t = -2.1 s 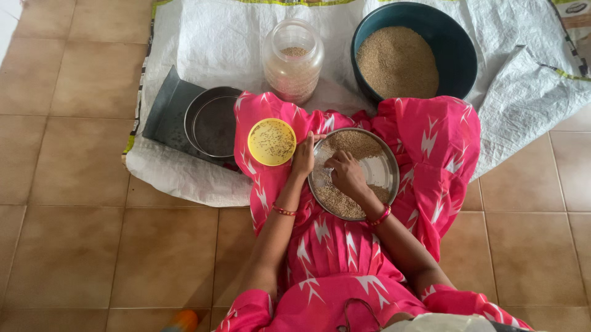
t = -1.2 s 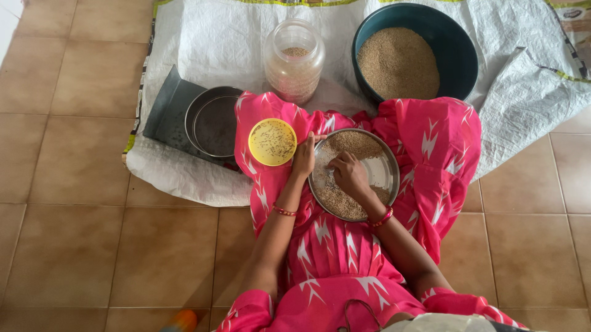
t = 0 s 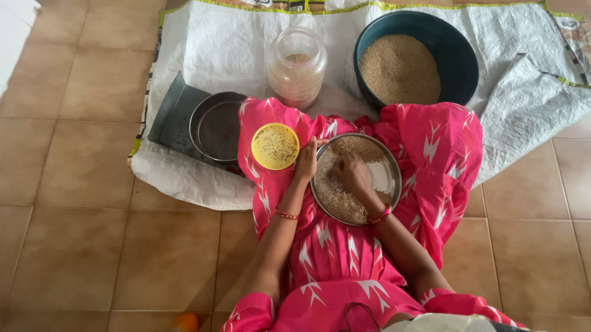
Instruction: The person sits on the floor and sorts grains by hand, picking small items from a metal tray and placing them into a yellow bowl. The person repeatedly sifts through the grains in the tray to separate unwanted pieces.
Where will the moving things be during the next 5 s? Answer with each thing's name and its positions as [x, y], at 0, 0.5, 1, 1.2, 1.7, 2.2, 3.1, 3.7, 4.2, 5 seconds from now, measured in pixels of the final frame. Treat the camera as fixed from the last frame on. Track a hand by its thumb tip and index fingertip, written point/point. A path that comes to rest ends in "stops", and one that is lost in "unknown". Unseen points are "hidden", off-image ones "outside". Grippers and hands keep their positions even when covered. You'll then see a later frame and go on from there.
right hand: [336, 165]/[337, 171] [311, 152]/[312, 148] [304, 136]/[298, 128] [339, 142]/[336, 141] [336, 170]/[327, 170] [341, 183]/[330, 188] [326, 178]/[317, 173] [338, 162]/[333, 162] [334, 178]/[327, 181] [327, 178]/[321, 180]

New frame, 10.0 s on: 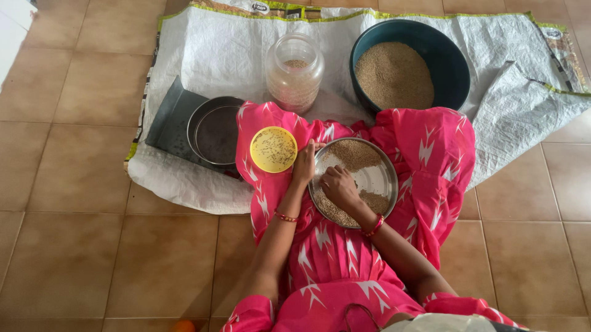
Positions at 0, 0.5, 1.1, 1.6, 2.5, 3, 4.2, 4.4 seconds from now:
left hand: [309, 141]/[324, 146] [309, 141]/[324, 146] [321, 146]/[325, 140] [309, 141]/[323, 146] [310, 141]/[323, 145] [310, 141]/[323, 146] [317, 148]/[322, 145] [321, 152]/[316, 139]
right hand: [320, 182]/[323, 181] [322, 180]/[325, 180] [291, 151]/[286, 147] [341, 161]/[333, 165] [337, 178]/[332, 180] [338, 179]/[335, 181] [308, 154]/[311, 151] [287, 146]/[288, 144]

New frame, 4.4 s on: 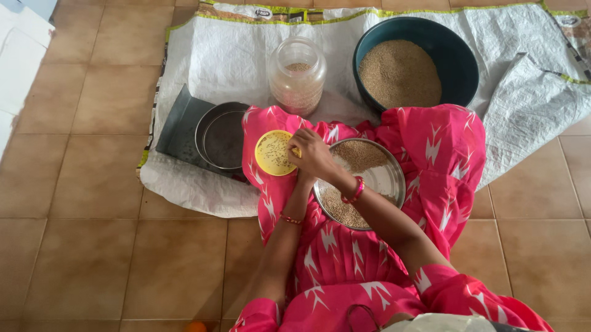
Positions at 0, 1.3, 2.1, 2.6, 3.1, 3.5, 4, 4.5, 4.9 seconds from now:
left hand: [326, 154]/[321, 142] [315, 144]/[327, 148] stops
right hand: [291, 150]/[292, 147] [336, 187]/[318, 184] [350, 175]/[344, 171] [333, 189]/[322, 190] [355, 176]/[346, 173] [331, 186]/[333, 183] [329, 186]/[332, 185] [335, 176]/[338, 176] [334, 183]/[330, 184]

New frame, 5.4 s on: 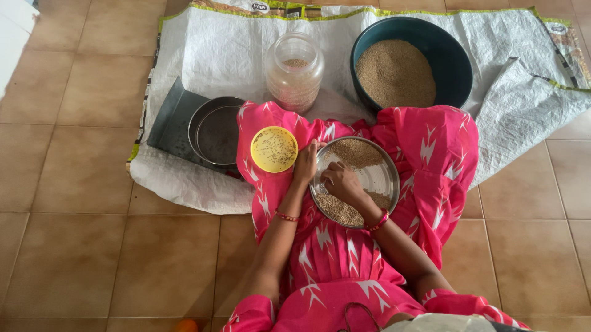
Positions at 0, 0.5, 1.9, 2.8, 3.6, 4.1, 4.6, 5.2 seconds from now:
right hand: [325, 179]/[325, 181] [326, 180]/[325, 181] [330, 167]/[330, 167] [339, 149]/[338, 151] [344, 178]/[341, 182] [330, 190]/[325, 192] [338, 187]/[330, 191] [358, 174]/[353, 170]

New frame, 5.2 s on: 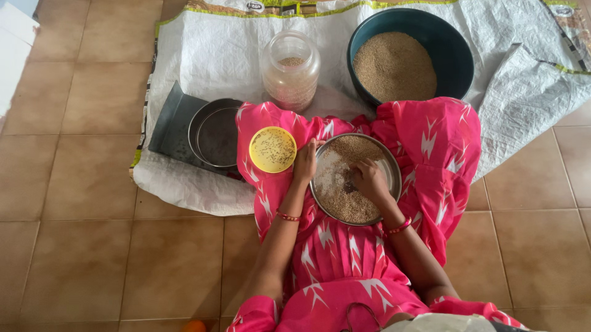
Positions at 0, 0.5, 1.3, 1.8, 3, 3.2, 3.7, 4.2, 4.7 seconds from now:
right hand: [357, 171]/[352, 167] [349, 175]/[344, 175] [329, 173]/[334, 174] [295, 151]/[296, 148] [337, 180]/[330, 178] [352, 174]/[345, 172] [345, 177]/[339, 178] [346, 174]/[335, 169] [339, 172]/[329, 169]

